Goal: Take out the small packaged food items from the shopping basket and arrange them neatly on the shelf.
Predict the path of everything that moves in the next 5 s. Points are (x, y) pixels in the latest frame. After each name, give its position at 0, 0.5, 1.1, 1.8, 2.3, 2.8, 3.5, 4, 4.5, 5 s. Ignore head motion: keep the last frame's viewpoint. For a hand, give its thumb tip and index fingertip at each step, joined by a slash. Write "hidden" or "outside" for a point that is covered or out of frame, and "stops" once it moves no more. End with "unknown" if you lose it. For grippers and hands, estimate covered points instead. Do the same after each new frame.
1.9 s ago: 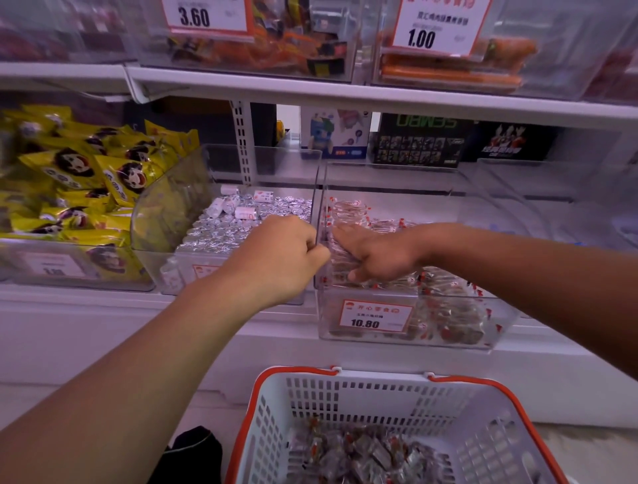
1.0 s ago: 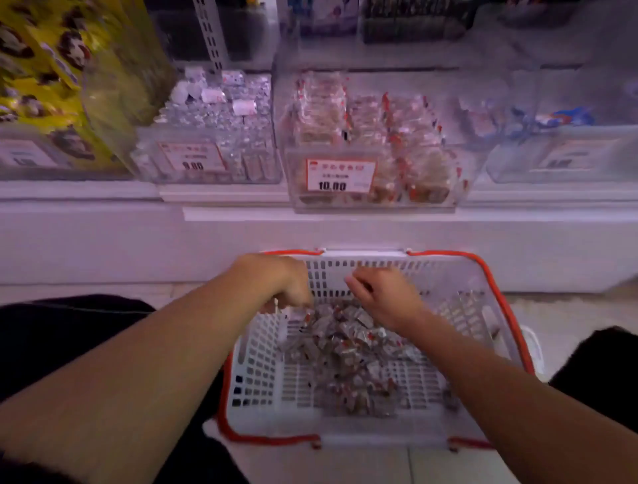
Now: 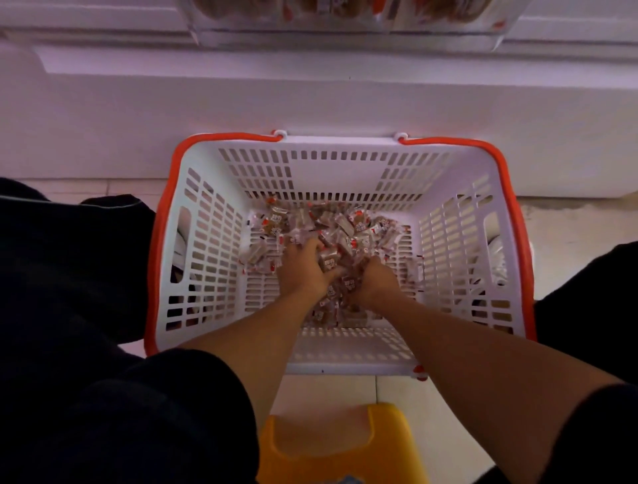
bunch of clear-wrapped snack packets: (344, 264) (340, 266) (354, 233) hidden hidden hidden hidden hidden outside outside
left hand: (339, 269)/(322, 250) (333, 260)/(319, 260) (332, 226)/(346, 220) unknown
right hand: (337, 290)/(360, 269) (349, 289)/(359, 293) (378, 217)/(377, 216) unknown

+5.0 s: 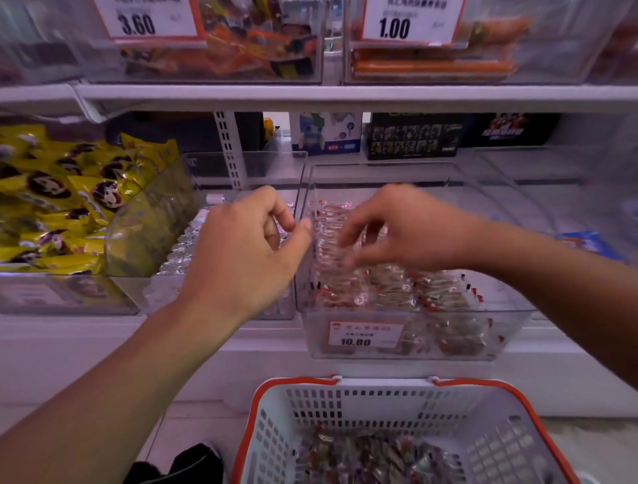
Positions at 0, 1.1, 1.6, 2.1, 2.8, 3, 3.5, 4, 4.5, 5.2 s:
bunch of clear-wrapped snack packets: hidden outside outside outside (448, 433) (453, 420) (433, 376) (434, 378) (440, 397) (433, 403)
left hand: (308, 220)/(291, 236) outside outside outside (415, 413)/(435, 414) (429, 389)/(445, 387) (419, 370)/(400, 356) (419, 382)/(449, 385) (404, 353)/(446, 358) (398, 358)/(438, 360)
right hand: (342, 267)/(341, 250) outside outside outside (509, 478)/(526, 477) (504, 448)/(496, 446) (496, 378)/(467, 368) (497, 353)/(461, 343) (466, 422)/(431, 348) (449, 444)/(407, 366)

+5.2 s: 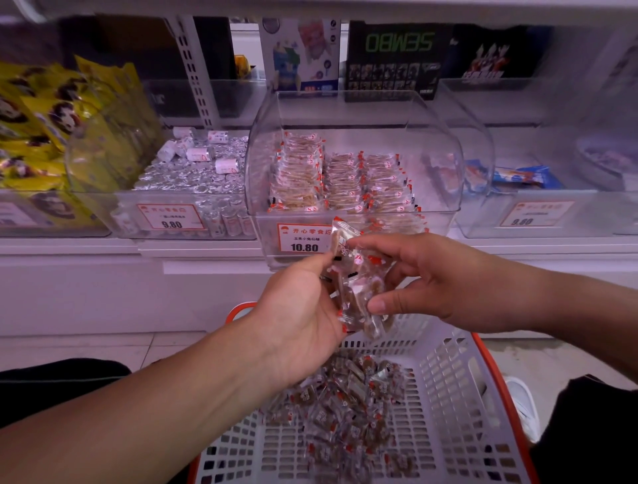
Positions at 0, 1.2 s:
bunch of clear-wrapped snack packets: (359, 282) (372, 233)
left hand: (335, 252)/(372, 256) (343, 236)/(374, 232)
right hand: (366, 307)/(340, 255) (390, 237)/(377, 204)

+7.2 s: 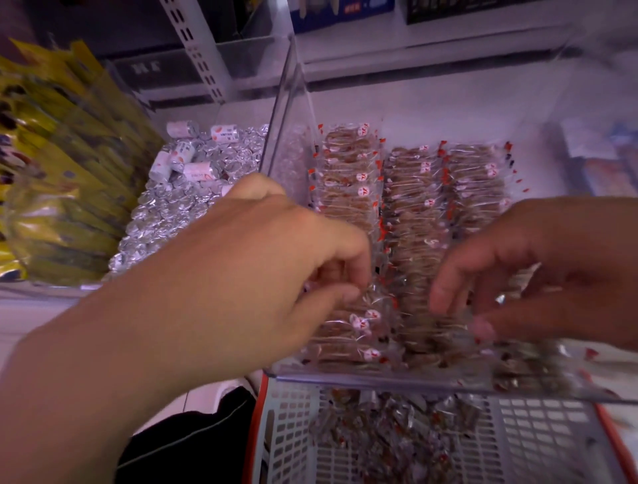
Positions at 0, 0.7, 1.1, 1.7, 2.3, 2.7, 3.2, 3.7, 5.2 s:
small brown wrapped snack packet: hidden (421, 121) (401, 137) (433, 231) hidden hidden hidden hidden hidden
bunch of clear-wrapped snack packets: hidden hidden hidden hidden (389, 430) (385, 411) (390, 425) (444, 483) (543, 437)

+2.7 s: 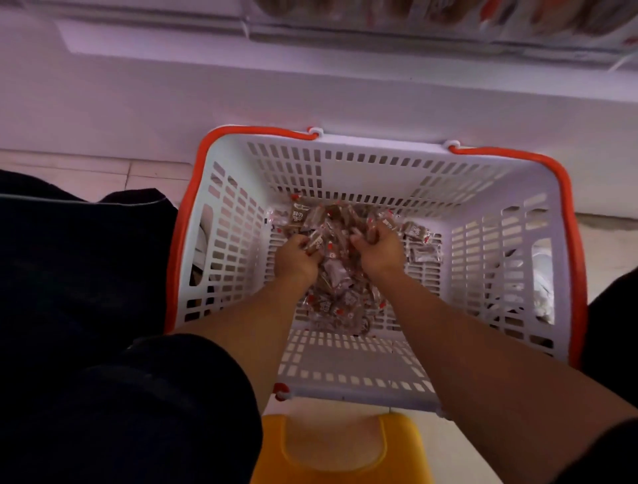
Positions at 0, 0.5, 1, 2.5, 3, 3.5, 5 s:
bunch of clear-wrapped snack packets: (339, 242) (343, 246) (418, 198) hidden outside outside hidden
left hand: (325, 252)/(313, 244) (308, 253)/(300, 252) (348, 223)/(367, 206) unknown
right hand: (353, 234)/(360, 231) (375, 235)/(381, 257) (461, 180)/(466, 219) unknown

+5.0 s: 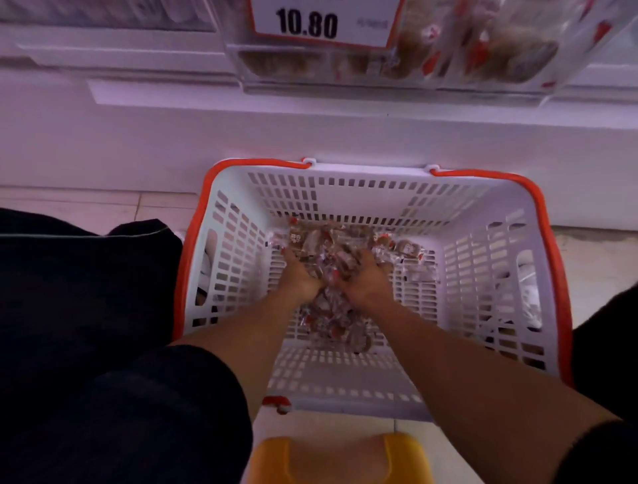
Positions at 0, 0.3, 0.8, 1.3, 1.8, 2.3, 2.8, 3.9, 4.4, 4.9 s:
bunch of clear-wrapped snack packets: (332, 267) (347, 278) (351, 285) (356, 229) hidden outside outside outside outside outside
left hand: (332, 278)/(298, 251) (335, 284)/(319, 283) (322, 292)/(313, 291) (339, 227)/(319, 235) unknown
right hand: (331, 274)/(355, 253) (369, 268)/(367, 265) (393, 278)/(400, 270) (419, 232)/(392, 217) unknown

